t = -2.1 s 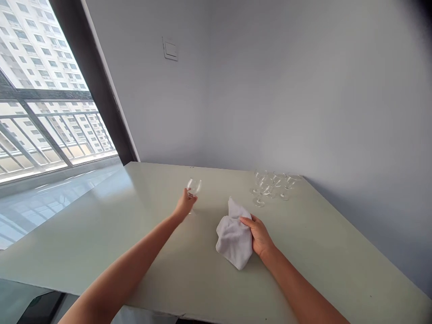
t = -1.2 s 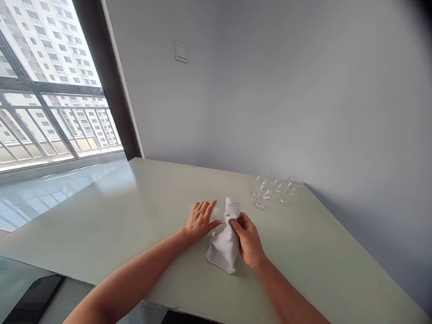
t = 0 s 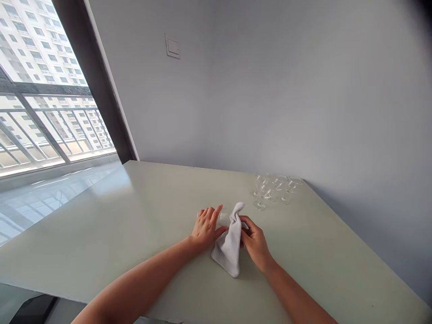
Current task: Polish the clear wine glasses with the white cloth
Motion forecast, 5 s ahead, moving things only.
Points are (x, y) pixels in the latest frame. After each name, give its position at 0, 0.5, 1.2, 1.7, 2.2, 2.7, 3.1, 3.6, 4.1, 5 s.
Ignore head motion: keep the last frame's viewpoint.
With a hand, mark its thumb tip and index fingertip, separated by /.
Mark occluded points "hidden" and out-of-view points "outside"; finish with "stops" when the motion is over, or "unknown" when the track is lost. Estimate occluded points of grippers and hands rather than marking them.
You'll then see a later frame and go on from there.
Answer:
white cloth: (229, 245) (226, 250) (238, 249) (232, 253) (231, 238) (222, 225) (240, 224) (226, 238) (229, 238) (238, 232)
clear wine glass: (226, 221) (230, 225) (236, 225) (228, 230) (231, 230) (220, 229) (235, 229) (233, 219) (217, 218) (212, 212)
left hand: (227, 227)/(222, 207) (226, 229)/(230, 214) (223, 229)/(227, 217) (220, 233)/(219, 227) (223, 236)/(218, 238) (212, 230)/(211, 234) (222, 233)/(227, 219) (229, 242)/(229, 214) (223, 225)/(220, 212) (210, 211)/(216, 211)
right hand: (237, 227)/(234, 219) (238, 231)/(229, 229) (238, 228)/(230, 227) (231, 232)/(226, 233) (235, 243)/(225, 235) (223, 244)/(218, 225) (247, 214)/(240, 218) (228, 233)/(225, 231) (226, 239)/(224, 238) (238, 238)/(235, 232)

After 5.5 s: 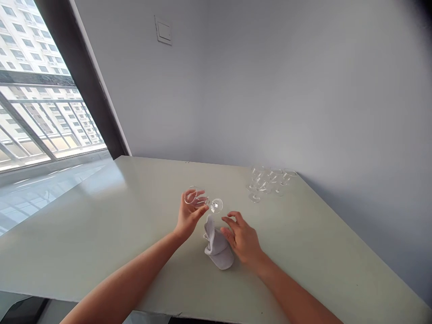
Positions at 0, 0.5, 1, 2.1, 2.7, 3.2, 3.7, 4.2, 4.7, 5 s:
white cloth: (218, 247) (222, 234) (226, 238) (227, 229) (214, 223) (211, 185) (123, 183) (79, 209) (198, 255) (215, 257)
clear wine glass: (200, 199) (238, 205) (277, 191) (271, 188) stops
left hand: (207, 206)/(196, 193) (223, 239)/(223, 211) (226, 251)/(231, 225) (208, 207)/(208, 208) (231, 233)/(226, 217) (221, 191)/(219, 182) (135, 183)/(134, 177) (100, 207)/(97, 200) (198, 254)/(202, 229) (197, 241)/(195, 222)
right hand: (226, 226)/(223, 222) (239, 211)/(236, 213) (271, 199)/(272, 208) (242, 217)/(241, 219) (241, 218)/(239, 223) (244, 215)/(243, 222) (241, 221)/(242, 229) (237, 220)/(236, 228) (216, 245)/(209, 241) (210, 278)/(207, 244)

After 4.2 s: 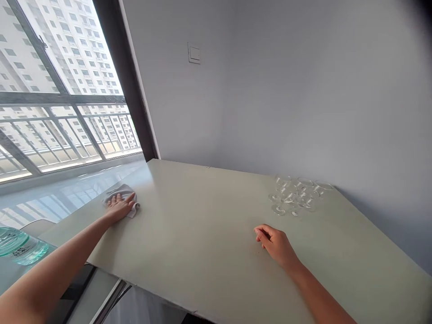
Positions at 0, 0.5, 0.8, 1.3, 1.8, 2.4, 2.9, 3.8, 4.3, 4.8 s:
white cloth: (121, 200) (216, 260) (236, 266) (349, 252) (303, 275) (265, 275) (270, 272) stops
clear wine glass: (281, 195) (281, 195) (281, 195) (281, 195) (281, 195) (281, 195) (279, 190) (184, 176) stops
clear wine glass: (279, 185) (279, 185) (279, 185) (279, 185) (279, 185) (279, 185) (279, 185) (279, 185) (279, 185) (254, 184)
left hand: (135, 201)/(134, 195) (215, 257)/(221, 233) (215, 244)/(214, 225) (209, 245)/(210, 230) (212, 246)/(213, 233) (266, 210)/(264, 200) (278, 204)/(277, 202) (187, 185)/(180, 179) (269, 195)/(263, 185) (256, 189)/(255, 187)
right hand: (257, 230)/(257, 238) (234, 251)/(227, 246) (227, 284)/(225, 249) (329, 259)/(335, 246) (285, 277)/(287, 269) (239, 249)/(244, 257) (242, 252)/(246, 260) (242, 250)/(250, 262) stops

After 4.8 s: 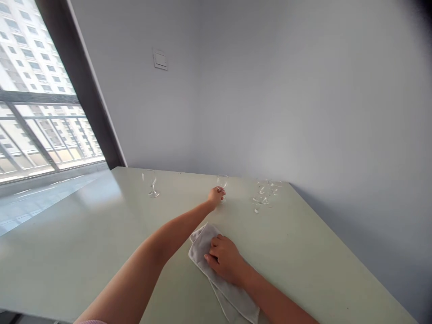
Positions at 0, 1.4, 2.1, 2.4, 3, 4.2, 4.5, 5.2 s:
clear wine glass: (259, 197) (258, 202) (215, 196) (165, 204) (137, 201) stops
clear wine glass: (221, 187) (143, 191) stops
clear wine glass: (262, 187) (262, 187) (262, 187) (261, 192) (251, 196) (110, 225) (115, 223) (124, 214)
clear wine glass: (273, 192) (273, 192) (273, 192) (273, 192) (273, 192) (273, 192) (274, 192) (262, 196)
left hand: (225, 192)/(224, 190) (173, 213)/(175, 207) (218, 206)/(219, 206) (172, 213)/(173, 213) (145, 208)/(146, 208) (129, 229)/(126, 241) (131, 226)/(131, 235) (120, 229)/(120, 223)
right hand: (207, 255)/(215, 264) (251, 210)/(252, 206) (255, 206)/(260, 199) (251, 199)/(256, 193) (244, 199)/(247, 198) (265, 210)/(270, 203) (262, 203)/(268, 197) (251, 203)/(253, 201)

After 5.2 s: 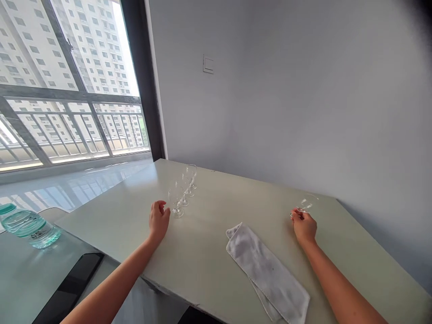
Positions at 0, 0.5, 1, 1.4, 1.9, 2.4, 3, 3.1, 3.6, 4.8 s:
white cloth: (267, 272) (267, 272) (258, 266) (229, 233) (297, 203) (304, 231) (255, 275) (257, 277) (259, 276) (280, 269)
clear wine glass: (306, 206) (196, 224) (161, 217) (168, 212) stops
left hand: (170, 210)/(169, 205) (205, 230)/(203, 236) (169, 221)/(166, 221) (163, 224)/(162, 216) (151, 224)/(147, 220) (163, 232)/(159, 230) (219, 267)/(224, 266) (220, 261)/(223, 265) (222, 258)/(224, 261) (231, 228)/(235, 234)
right hand: (290, 211)/(291, 210) (208, 248)/(202, 226) (267, 293)/(252, 266) (231, 256)/(224, 235) (290, 207)/(292, 202) (300, 242)/(298, 228) outside/(271, 305) outside (303, 290)/(302, 305) (370, 288)/(352, 292)

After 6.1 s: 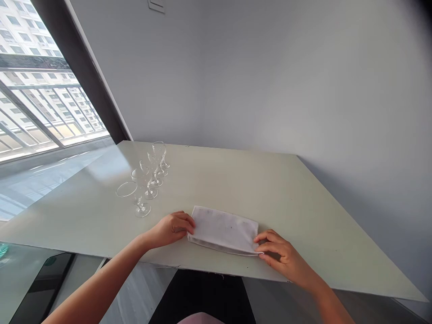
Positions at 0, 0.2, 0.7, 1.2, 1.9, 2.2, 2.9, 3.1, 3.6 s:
white cloth: (224, 230) (224, 233) (223, 205) (299, 192) (242, 183) (225, 192) (217, 207) (221, 208) (223, 205)
clear wine glass: (132, 196) (132, 196) (132, 196) (161, 187) (193, 176) (211, 181) (210, 184) (211, 183) (214, 189)
left hand: (184, 232)/(194, 238) (175, 229)/(188, 232) (138, 210)/(117, 202) unknown
right hand: (263, 257)/(258, 258) (253, 248)/(247, 249) (216, 214)/(208, 204) (294, 190)/(293, 187) (252, 173)/(249, 173) (237, 181)/(230, 176) (223, 191)/(220, 194) (223, 192)/(222, 196) (226, 191)/(221, 193)

